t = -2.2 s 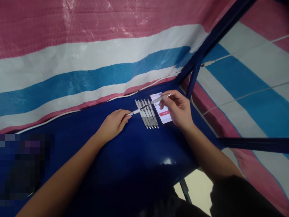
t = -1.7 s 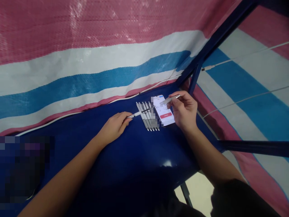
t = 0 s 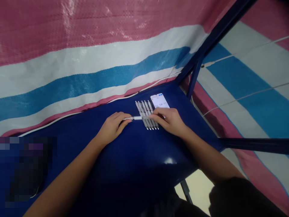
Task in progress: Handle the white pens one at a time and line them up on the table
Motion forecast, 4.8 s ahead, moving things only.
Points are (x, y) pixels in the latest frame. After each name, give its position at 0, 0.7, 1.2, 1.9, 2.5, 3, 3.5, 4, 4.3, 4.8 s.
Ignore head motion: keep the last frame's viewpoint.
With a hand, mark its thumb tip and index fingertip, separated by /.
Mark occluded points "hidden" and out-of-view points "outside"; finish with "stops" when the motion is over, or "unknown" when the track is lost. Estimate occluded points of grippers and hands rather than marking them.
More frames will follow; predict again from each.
white pen with grey grip: (142, 118) (143, 116) (142, 117) (138, 112) (134, 115) (134, 112) (136, 117) (135, 117) (134, 117) (134, 119)
left hand: (131, 120)/(133, 119) (130, 118)/(132, 117) (129, 119)/(131, 119) (136, 106)/(124, 97) (135, 104)/(127, 95) (136, 104)/(127, 94) (137, 107)/(130, 100) (137, 108)/(130, 100) (136, 109)/(129, 101) (135, 109)/(129, 103)
right hand: (149, 116)/(153, 120) (145, 118)/(146, 113) (145, 119)/(148, 120) (141, 122)/(146, 123) (150, 119)/(152, 120) (146, 133)/(146, 127) (143, 134)/(147, 131) (143, 132)/(148, 131) (142, 133)/(146, 132) (141, 135)/(144, 132)

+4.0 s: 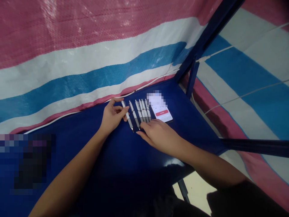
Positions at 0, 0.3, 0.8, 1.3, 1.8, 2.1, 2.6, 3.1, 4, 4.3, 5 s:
white pen with grey grip: (140, 114) (140, 114) (138, 114) (137, 114) (132, 116) stops
white pen with grey grip: (143, 113) (143, 113) (143, 113) (140, 114) (135, 115) stops
white pen with grey grip: (146, 113) (146, 113) (146, 113) (143, 114) (138, 115) stops
white pen with grey grip: (149, 113) (149, 113) (149, 113) (145, 114) (142, 113) (143, 115) (141, 112) (137, 113) (141, 110) (141, 109) (143, 103)
left hand: (131, 108)/(125, 100) (131, 109)/(124, 101) (130, 109)/(125, 103) (128, 109)/(124, 101) (133, 112)/(133, 105) (137, 117)/(139, 112) (137, 115)/(137, 113) (128, 110)/(127, 99) (131, 114)/(131, 114) (130, 112)/(130, 113) (130, 112)/(131, 110)
right hand: (137, 132)/(143, 131) (136, 132)/(141, 132) (135, 134)/(139, 132) (135, 135)/(140, 133) (138, 126)/(142, 126) (143, 126)/(146, 126) (145, 123)/(148, 123) (147, 122)/(154, 125) (145, 113)/(148, 113) (146, 110)/(149, 110) (154, 98)/(154, 95)

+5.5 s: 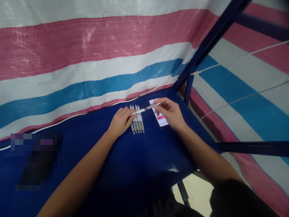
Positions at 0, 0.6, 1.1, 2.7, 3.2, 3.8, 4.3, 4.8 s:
white pen with grey grip: (145, 109) (145, 112) (146, 113) (150, 114) (149, 121) (152, 117) (148, 113) (152, 114)
left hand: (135, 114)/(136, 112) (136, 115)/(137, 114) (136, 116)/(138, 114) (145, 170)/(152, 160) unknown
right hand: (154, 105)/(155, 102) (150, 111)/(154, 113) (146, 115)/(148, 110) (147, 124)/(144, 99) (146, 124)/(143, 105) (148, 119)/(144, 101) (146, 114)/(141, 96) (149, 115)/(145, 98)

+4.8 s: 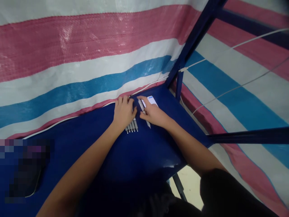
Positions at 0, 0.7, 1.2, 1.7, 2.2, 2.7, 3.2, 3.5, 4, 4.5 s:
white pen with grey grip: (134, 118) (134, 118) (134, 118) (134, 118) (134, 119) (131, 114) (133, 117) (131, 115) (129, 112) (129, 112)
left hand: (135, 106)/(134, 102) (135, 108)/(134, 103) (134, 108)/(131, 104) (133, 108)/(131, 106) (132, 107)/(133, 104) (121, 94)/(119, 91) (119, 119)/(121, 121) (118, 117)/(120, 119) (117, 116)/(120, 118) (118, 117)/(120, 123)
right hand: (141, 115)/(137, 98) (141, 115)/(138, 99) (139, 116)/(135, 100) (140, 114)/(136, 99) (141, 108)/(138, 99) (128, 120)/(138, 125) (134, 119)/(143, 121) (136, 115)/(139, 115) (137, 110)/(139, 111) (141, 104)/(138, 102)

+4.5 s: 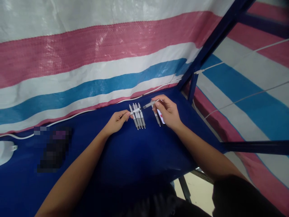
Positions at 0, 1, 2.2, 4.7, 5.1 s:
white pen with grey grip: (142, 108) (142, 110) (150, 120) (152, 112) (152, 112)
left hand: (130, 112)/(132, 119) (131, 113)/(132, 115) (148, 117)/(142, 120) unknown
right hand: (154, 101)/(151, 100) (148, 105)/(154, 113) (149, 126)/(145, 117) (151, 114)/(146, 99) (150, 113)/(145, 101)

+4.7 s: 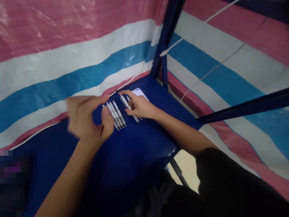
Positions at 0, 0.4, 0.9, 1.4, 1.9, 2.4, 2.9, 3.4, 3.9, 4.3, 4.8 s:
white pen with grey grip: (119, 113) (119, 113) (119, 115) (114, 113) (111, 111) (116, 100) (126, 105) (123, 106) (115, 106) (117, 108) (114, 104)
right hand: (128, 111)/(119, 96) (127, 110)/(119, 98) (126, 113)/(117, 101) (122, 108)/(115, 96) (119, 105)/(122, 104) (122, 96)/(137, 108) (126, 98)/(140, 105) (124, 108)/(137, 110) (120, 108)/(125, 108) (121, 107)/(123, 112) (122, 105)/(122, 103)

